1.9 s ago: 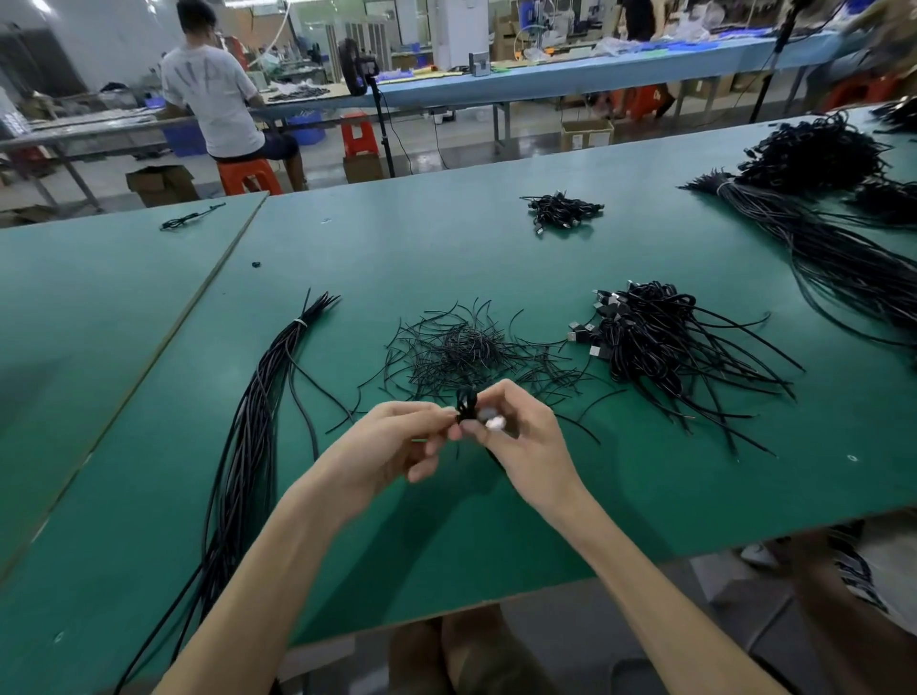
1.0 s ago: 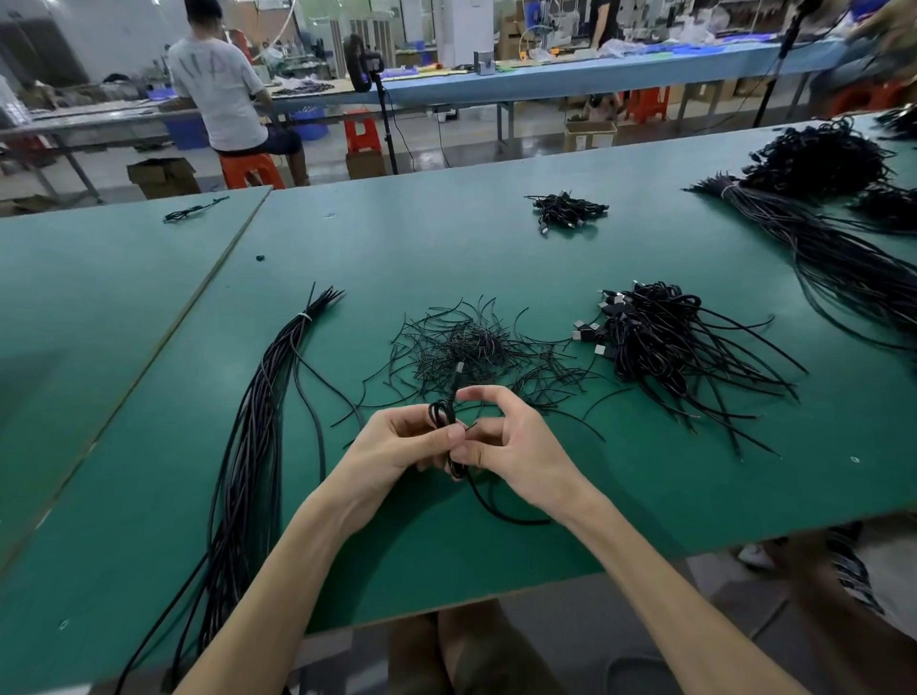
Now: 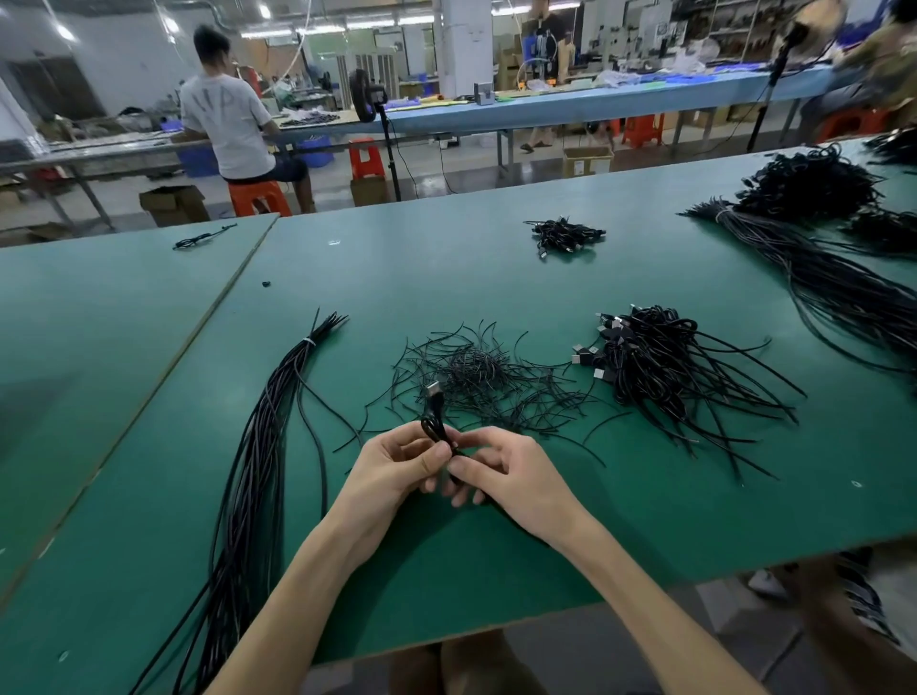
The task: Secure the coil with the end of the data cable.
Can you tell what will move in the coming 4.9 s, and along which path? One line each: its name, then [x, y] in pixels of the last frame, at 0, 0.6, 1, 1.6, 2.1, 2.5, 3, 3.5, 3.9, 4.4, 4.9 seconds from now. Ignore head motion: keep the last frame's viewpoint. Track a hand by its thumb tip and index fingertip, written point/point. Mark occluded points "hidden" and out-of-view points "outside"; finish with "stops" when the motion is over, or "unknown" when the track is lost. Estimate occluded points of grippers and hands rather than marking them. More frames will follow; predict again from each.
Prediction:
black USB data cable: [443, 440] [446, 438] [446, 438] [444, 442] [443, 456] [436, 447] [449, 441] [460, 433] [452, 438] stops
left hand: [453, 449]/[454, 440] [453, 444]/[458, 434] [453, 447]/[453, 433] [456, 450]/[452, 434] [447, 451]/[448, 450] [451, 438]/[458, 428] [451, 439]/[454, 452] [455, 448]/[458, 447] [448, 436]/[448, 471] [437, 425]/[451, 456] [438, 432]/[444, 464]
right hand: [449, 458]/[449, 446] [457, 453]/[451, 475] [454, 457]/[449, 472] [455, 463]/[451, 480] [448, 474]/[458, 487] [447, 463]/[448, 483] [456, 453]/[449, 473] [467, 444]/[461, 460] [459, 451]/[456, 468] stops

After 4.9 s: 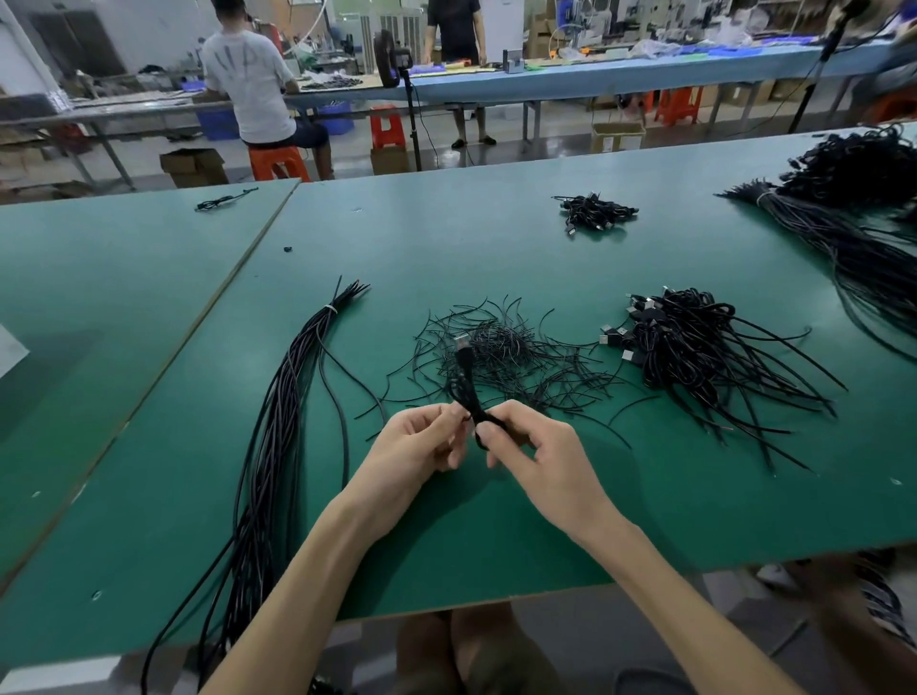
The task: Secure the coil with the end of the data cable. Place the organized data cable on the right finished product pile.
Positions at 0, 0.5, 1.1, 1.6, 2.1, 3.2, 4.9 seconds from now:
black USB data cable: [476, 410] [486, 405] [478, 413] [480, 410] [471, 418] [458, 428] hidden
left hand: [464, 404]/[468, 437] [472, 416]/[474, 402] [464, 414]/[464, 439] [470, 414]/[480, 416] [478, 417]/[482, 425] [457, 408]/[470, 434] [650, 347]/[635, 343]
right hand: [481, 426]/[478, 438] [490, 416]/[485, 437] [479, 424]/[481, 444] [490, 418]/[483, 451] [476, 428]/[474, 458] [455, 468]/[462, 461] [497, 461]/[496, 473]

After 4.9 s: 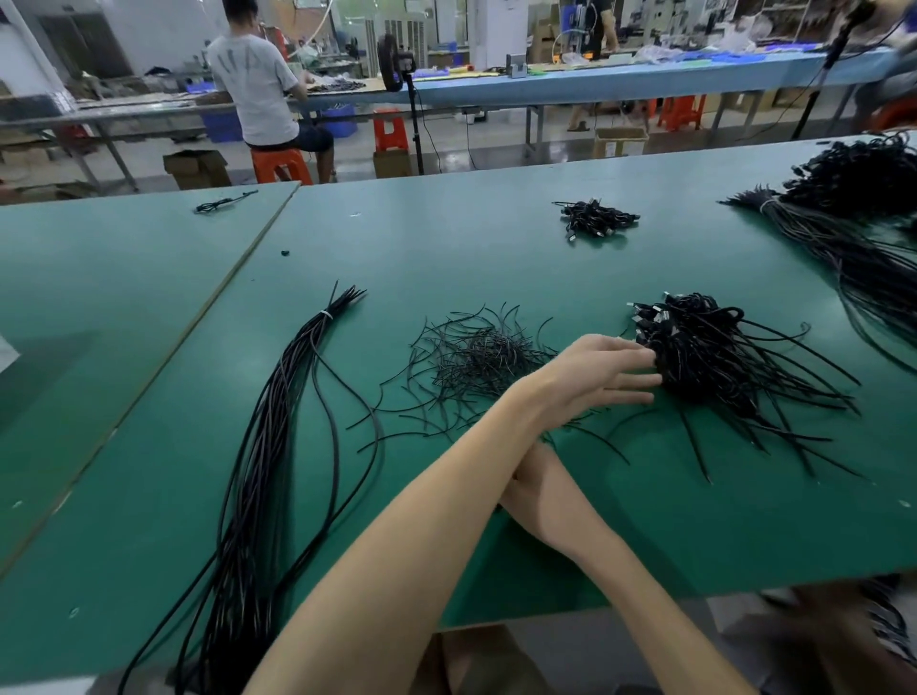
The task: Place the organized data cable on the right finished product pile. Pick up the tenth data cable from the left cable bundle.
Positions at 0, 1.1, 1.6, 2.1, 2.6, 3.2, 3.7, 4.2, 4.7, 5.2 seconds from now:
black USB data cable: [368, 473] [368, 473] [368, 473] [368, 473] [331, 494] [319, 482] [395, 479] [455, 423] [533, 398] [524, 399]
left hand: [649, 360]/[634, 354] [285, 415]/[291, 379] [301, 415]/[295, 368] [301, 414]/[297, 368] [307, 411]/[300, 371] [296, 406]/[300, 371] [294, 407]/[297, 372] [294, 408]/[298, 370] [300, 408]/[298, 372] [415, 437]/[435, 447]
right hand: [491, 475]/[489, 488] [423, 465]/[422, 439] [318, 431]/[351, 407] [342, 433]/[351, 415] [370, 428]/[331, 408] [362, 430]/[325, 384] [401, 427]/[389, 434] [507, 371]/[491, 390] [594, 355]/[577, 363] [576, 372]/[560, 372]

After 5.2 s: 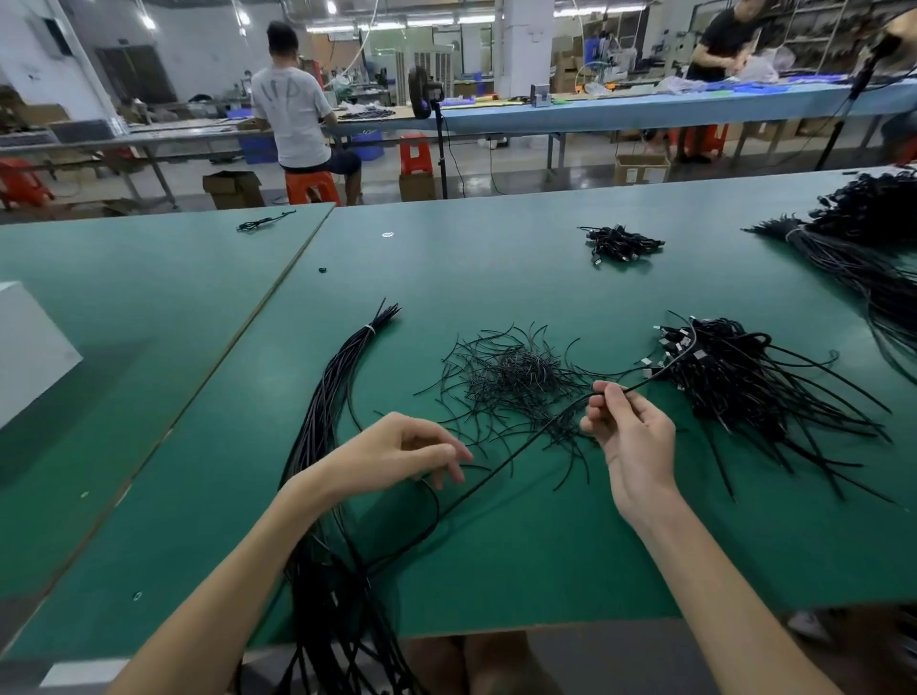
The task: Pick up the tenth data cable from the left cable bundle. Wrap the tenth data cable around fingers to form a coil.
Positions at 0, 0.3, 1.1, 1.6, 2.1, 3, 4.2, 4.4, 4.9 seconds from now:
black USB data cable: [565, 411] [553, 412] [489, 377] [486, 371] [489, 391] [487, 412] [518, 394] [513, 417] [486, 436]
left hand: [454, 446]/[471, 456] [448, 513]/[452, 518] [487, 384]/[496, 393] [484, 390]/[494, 395] [502, 406]/[517, 422] [523, 438]/[512, 458] [466, 337]/[516, 336] [477, 346]/[497, 366] [484, 439]/[452, 481]
right hand: [607, 390]/[592, 390] [610, 385]/[595, 381] [545, 402]/[532, 394] [533, 418]/[528, 411] [508, 446]/[527, 446] [538, 413]/[528, 411] [516, 425]/[511, 414] [519, 426]/[522, 435] [508, 439]/[511, 439]

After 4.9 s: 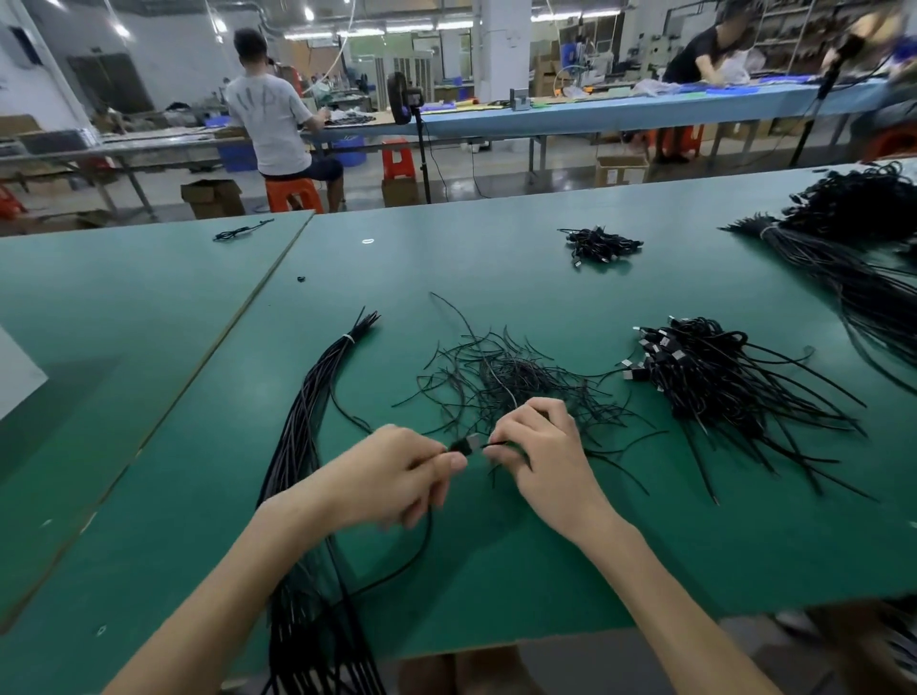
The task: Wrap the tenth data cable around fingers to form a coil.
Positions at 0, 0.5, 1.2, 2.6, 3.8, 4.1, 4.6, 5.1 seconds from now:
black USB data cable: [458, 449] [439, 409] [434, 463] [440, 441] [477, 424] stops
left hand: [461, 449]/[430, 494] [450, 408]/[461, 393] [447, 404]/[417, 470] [458, 445]/[419, 476] [451, 385]/[467, 422] [456, 387]/[465, 423] [452, 389]/[480, 436] [479, 420]/[491, 418]
right hand: [488, 447]/[492, 447] [483, 446]/[483, 445] [466, 468]/[487, 472] [494, 442]/[494, 440] [482, 448]/[479, 414] [477, 456]/[465, 429] [483, 446]/[488, 410] [496, 438]/[488, 404]

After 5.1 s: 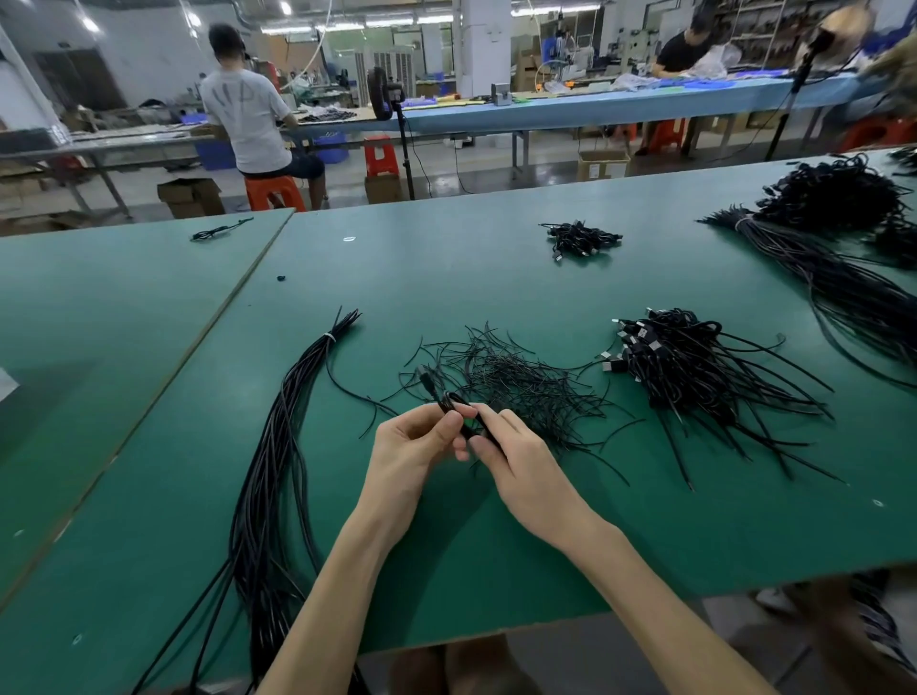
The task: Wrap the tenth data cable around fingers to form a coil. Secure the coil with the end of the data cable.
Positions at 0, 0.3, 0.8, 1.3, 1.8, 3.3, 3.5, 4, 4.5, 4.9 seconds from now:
left hand: [459, 414]/[471, 413] [460, 420]/[469, 420] [458, 426]/[451, 425] [461, 420]/[455, 420] [462, 419]/[462, 402] [460, 421]/[469, 417] [462, 421]/[467, 414] [463, 438]/[468, 427] [465, 430]/[469, 423] [468, 429]/[471, 423]
right hand: [477, 432]/[469, 399] [471, 436]/[467, 400] [471, 440]/[460, 407] [473, 437]/[465, 414] [473, 442]/[464, 414] [478, 445]/[469, 423] [480, 442]/[467, 424] [465, 450]/[469, 440] [466, 448]/[473, 458] [473, 444]/[483, 471]

